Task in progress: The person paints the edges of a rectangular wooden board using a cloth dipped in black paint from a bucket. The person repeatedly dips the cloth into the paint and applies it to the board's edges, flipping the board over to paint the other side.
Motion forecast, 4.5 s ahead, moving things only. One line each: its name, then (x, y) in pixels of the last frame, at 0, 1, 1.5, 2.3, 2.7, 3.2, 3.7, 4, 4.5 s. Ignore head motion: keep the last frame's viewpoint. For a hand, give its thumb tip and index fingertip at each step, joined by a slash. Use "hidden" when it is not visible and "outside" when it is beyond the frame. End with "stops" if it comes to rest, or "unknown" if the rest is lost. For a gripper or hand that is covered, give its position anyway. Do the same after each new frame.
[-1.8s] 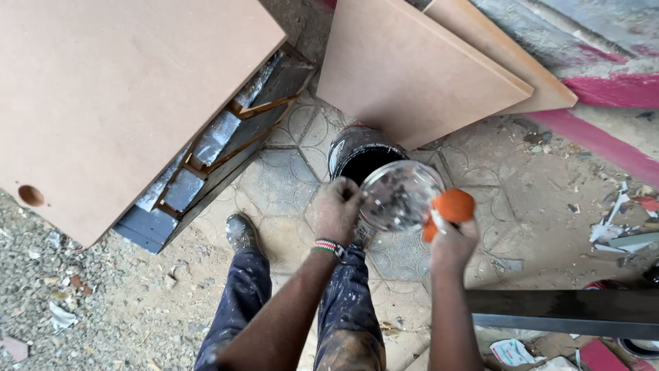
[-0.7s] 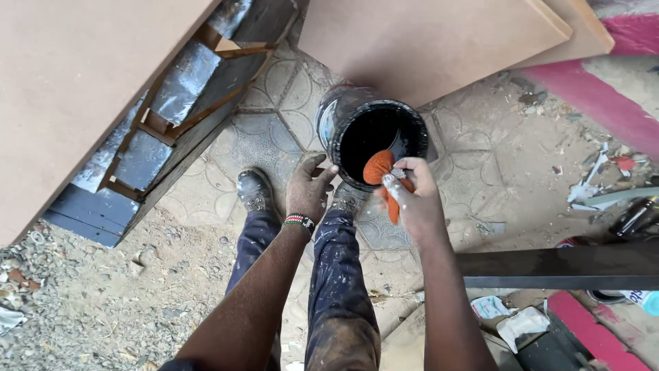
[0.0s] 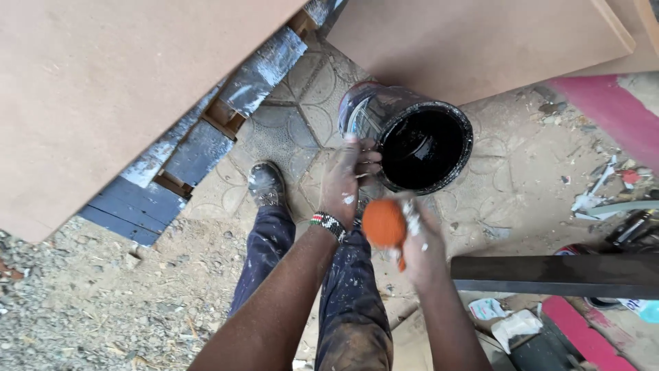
orange cloth pad: (384, 224) (405, 136) (401, 155) (431, 145) (452, 129) (404, 127) (333, 145) (355, 144) (364, 150)
wooden board with hinge holes: (98, 72) (98, 72) (98, 72) (98, 72) outside outside outside outside outside
left hand: (355, 135)/(373, 141) (366, 152)/(375, 159) (359, 140)/(376, 148) (365, 146)/(369, 142) (261, 85)/outside outside outside outside outside
right hand: (411, 203)/(393, 203) (420, 123)/(413, 128) (409, 144)/(410, 144) (451, 146)/(432, 134) (492, 108)/(460, 106) (380, 151)/(379, 140) (311, 160)/(307, 137) (353, 165)/(369, 108) (387, 146)/(380, 126)

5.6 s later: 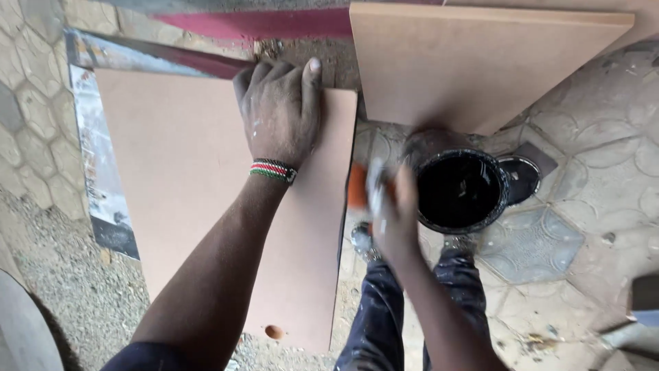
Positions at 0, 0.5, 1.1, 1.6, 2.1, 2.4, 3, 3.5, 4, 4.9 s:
orange cloth pad: (359, 188) (373, 48) (353, 250) (355, 297) (354, 278) (361, 293) (291, 124) (380, 313) (375, 265) outside
wooden board with hinge holes: (232, 201) (239, 201) (220, 188) (216, 192) (210, 193) (213, 189) (236, 187) (246, 197) (272, 160) (212, 237)
left hand: (312, 64)/(314, 88) (315, 61)/(315, 88) (301, 219)/(263, 176) (305, 210)/(253, 167) (306, 207)/(248, 169) (303, 203)/(249, 165) (281, 200)/(250, 165) (277, 201)/(250, 170) (191, 246)/(165, 269) (148, 334)/(157, 309)
right hand: (381, 182)/(384, 187) (387, 6)/(402, 35) (361, 240)/(361, 238) (367, 277)/(367, 271) (361, 258)/(356, 256) (370, 281)/(384, 253) (294, 101)/(307, 98) (390, 304)/(394, 308) (369, 281)/(370, 261) outside

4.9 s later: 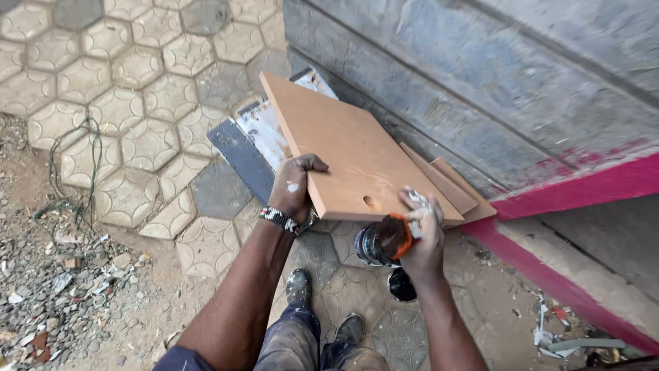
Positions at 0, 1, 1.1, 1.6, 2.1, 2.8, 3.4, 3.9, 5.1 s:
orange cloth pad: (394, 236) (412, 186) (402, 201) (390, 206) (390, 162) (387, 266) (392, 248) stops
wooden board with hinge holes: (352, 160) (338, 160) (330, 157) (316, 163) (309, 165) (298, 160) (305, 198) stops
left hand: (322, 168)/(322, 164) (286, 97)/(277, 137) (290, 96)/(278, 133) (323, 139)/(321, 134) (350, 159)/(343, 143) (362, 185)/(360, 189) (367, 257)/(367, 258) (371, 251)/(369, 252) (370, 236)/(369, 238)
right hand: (389, 214)/(404, 207) (402, 189)/(413, 184) (394, 209)/(400, 202) (401, 199)/(397, 202) (396, 162)/(397, 162) (392, 267)/(397, 264) (395, 245)/(395, 245) (393, 249)/(392, 248) (389, 247)/(396, 246)

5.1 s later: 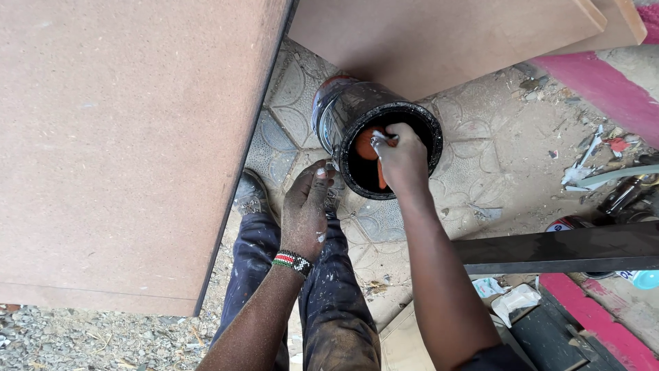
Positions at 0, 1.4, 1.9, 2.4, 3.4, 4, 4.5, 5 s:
orange cloth pad: (371, 145) (385, 152) (345, 158) (291, 69) outside (286, 77) (236, 267) outside
wooden board with hinge holes: (118, 144) (118, 144) (118, 144) outside outside outside outside (12, 3)
left hand: (323, 168)/(326, 157) (333, 165)/(340, 161) (293, 207)/(301, 196) outside outside (257, 11)/outside outside outside
right hand: (372, 139)/(386, 129) (395, 143)/(386, 145) (370, 159)/(350, 130) (312, 88)/(312, 58) outside (301, 77)/(309, 72) (248, 265)/(254, 242) outside

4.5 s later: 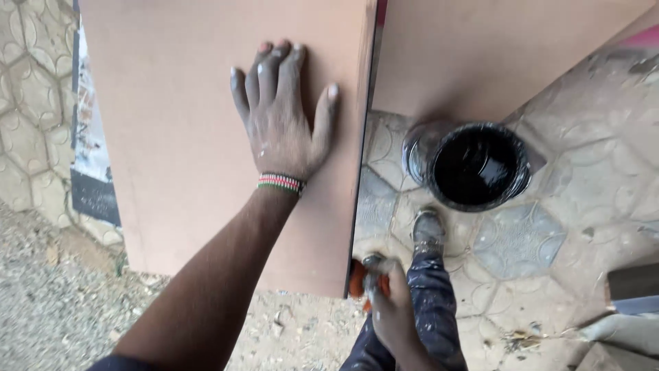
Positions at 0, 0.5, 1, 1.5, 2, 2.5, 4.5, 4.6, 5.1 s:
orange cloth pad: (360, 279) outside (331, 324) (352, 149) outside (360, 298) outside (344, 338) (392, 36)
wooden board with hinge holes: (229, 134) (237, 132) (235, 151) (230, 137) (233, 124) (224, 148) hidden (254, 176) (254, 159)
left hand: (332, 87)/(299, 47) (321, 94)/(300, 49) (310, 85)/(302, 52) (308, 84)/(301, 46) (327, 87)/(303, 52) (326, 84)/(298, 60) unknown
right hand: (370, 276)/(372, 259) outside (333, 326)/(328, 320) (370, 158)/(354, 154) outside (369, 285)/(366, 289) outside/(333, 353) (362, 363)/(335, 328) (428, 37)/(394, 8)

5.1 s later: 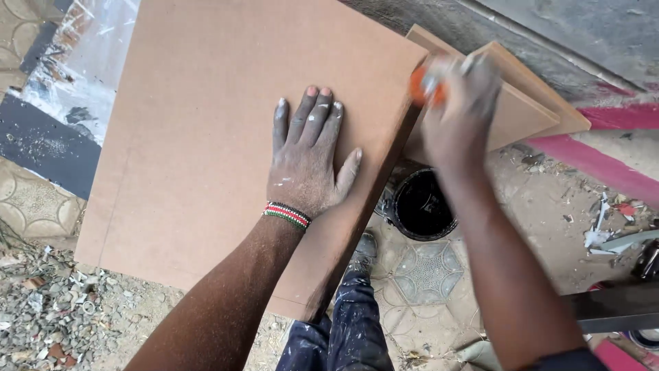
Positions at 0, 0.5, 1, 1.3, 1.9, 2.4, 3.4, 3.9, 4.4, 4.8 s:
orange cloth pad: (424, 86) (473, 45) (378, 224) (317, 357) (350, 298) (403, 294) (280, 274) (433, 367) hidden hidden
wooden board with hinge holes: (242, 149) (257, 135) (262, 149) (263, 170) (262, 166) (259, 143) (254, 144) (358, 212) hidden (394, 312)
left hand: (359, 153)/(339, 106) (367, 151)/(339, 107) (366, 149)/(338, 107) (363, 150)/(336, 109) (361, 150)/(336, 108) (353, 139)/(338, 100) (166, 189)/(137, 206) (298, 268)/(312, 266) unknown
right hand: (452, 97)/(434, 65) (483, 30)/(479, 30) (391, 201)/(391, 210) (324, 332)/(320, 337) (354, 286)/(334, 279) (416, 263)/(381, 247) (288, 258)/(285, 239) outside/(458, 343) unknown

